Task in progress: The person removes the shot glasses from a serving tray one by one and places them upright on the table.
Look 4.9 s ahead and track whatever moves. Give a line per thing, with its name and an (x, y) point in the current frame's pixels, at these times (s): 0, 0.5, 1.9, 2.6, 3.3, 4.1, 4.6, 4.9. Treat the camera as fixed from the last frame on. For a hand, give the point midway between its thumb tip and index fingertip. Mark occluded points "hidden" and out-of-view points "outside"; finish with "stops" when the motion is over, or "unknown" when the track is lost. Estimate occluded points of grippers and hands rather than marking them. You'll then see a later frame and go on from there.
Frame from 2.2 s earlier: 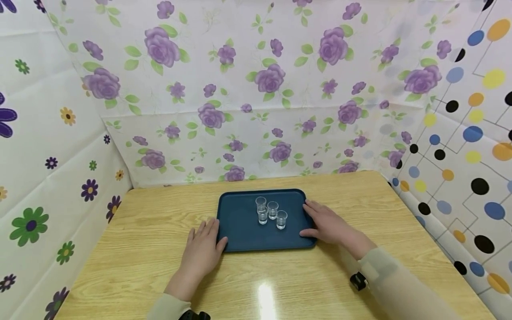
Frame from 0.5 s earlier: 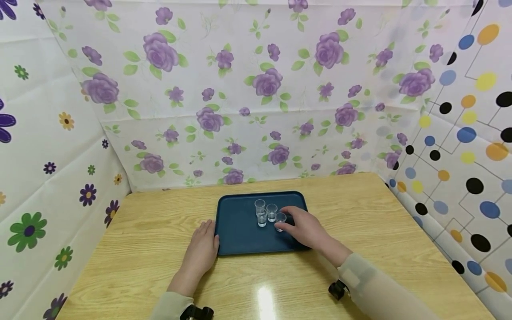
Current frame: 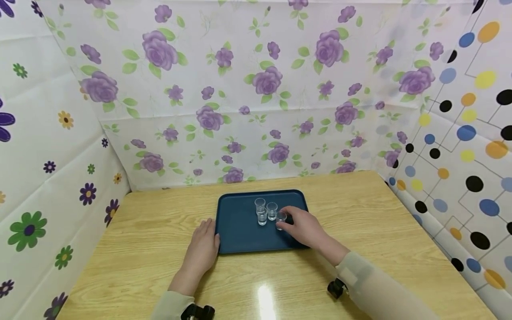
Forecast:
clear shot glass: (281, 220) (288, 220) (328, 199) stops
right hand: (274, 217) (282, 217) (322, 194) (323, 197) (322, 188) (287, 196) (275, 205) (272, 205)

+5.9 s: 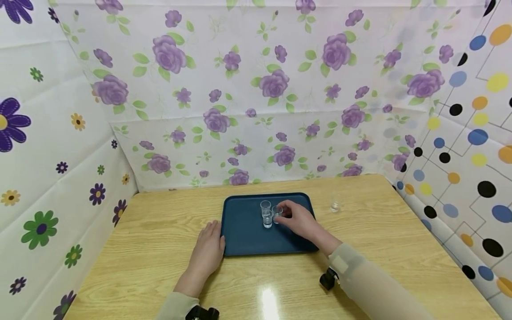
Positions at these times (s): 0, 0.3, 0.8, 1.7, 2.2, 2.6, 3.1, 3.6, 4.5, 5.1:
clear shot glass: (278, 214) (278, 214) (286, 214) (321, 211) (339, 210) (350, 208) (350, 205) (346, 204) stops
right hand: (272, 212) (272, 212) (280, 211) (315, 207) (332, 205) (344, 204) (344, 201) (341, 199) (345, 196) (322, 195)

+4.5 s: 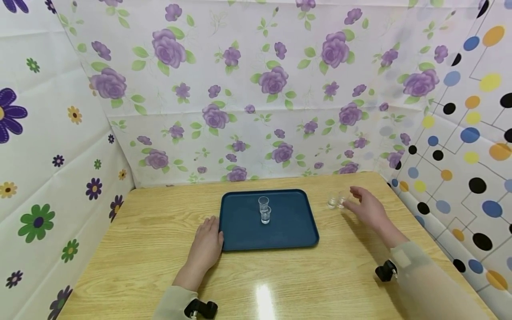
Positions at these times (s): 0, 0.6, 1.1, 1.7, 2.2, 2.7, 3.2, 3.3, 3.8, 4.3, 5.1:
clear shot glass: (266, 215) (266, 215) (266, 215) (266, 215) (266, 215) (265, 214) (265, 215) (265, 214) (266, 215) (273, 214) (298, 206)
right hand: (341, 193) (319, 192) (294, 196) (275, 202) (267, 206) (263, 208) (261, 209) (261, 210) (261, 213) (268, 212) (293, 204)

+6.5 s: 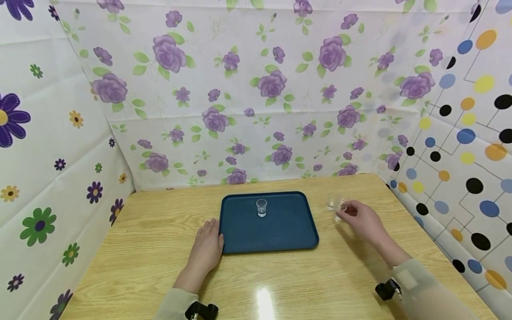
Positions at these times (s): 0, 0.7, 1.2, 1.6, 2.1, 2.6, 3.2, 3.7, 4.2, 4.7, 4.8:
right hand: (333, 208) (333, 211) (333, 213) (333, 201) (314, 193) (287, 195) (266, 199) (259, 201) (257, 204) stops

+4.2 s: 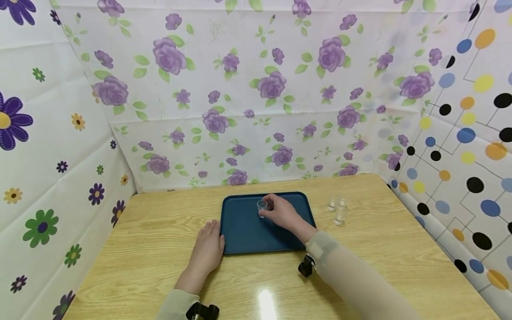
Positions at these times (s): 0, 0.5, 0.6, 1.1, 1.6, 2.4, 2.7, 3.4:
clear shot glass: (262, 208) (263, 208) (264, 208) (277, 203) (298, 200) (330, 198) (344, 198) (357, 204)
right hand: (257, 205) (258, 207) (259, 207) (271, 202) (292, 198) (322, 194) (337, 194) (348, 199)

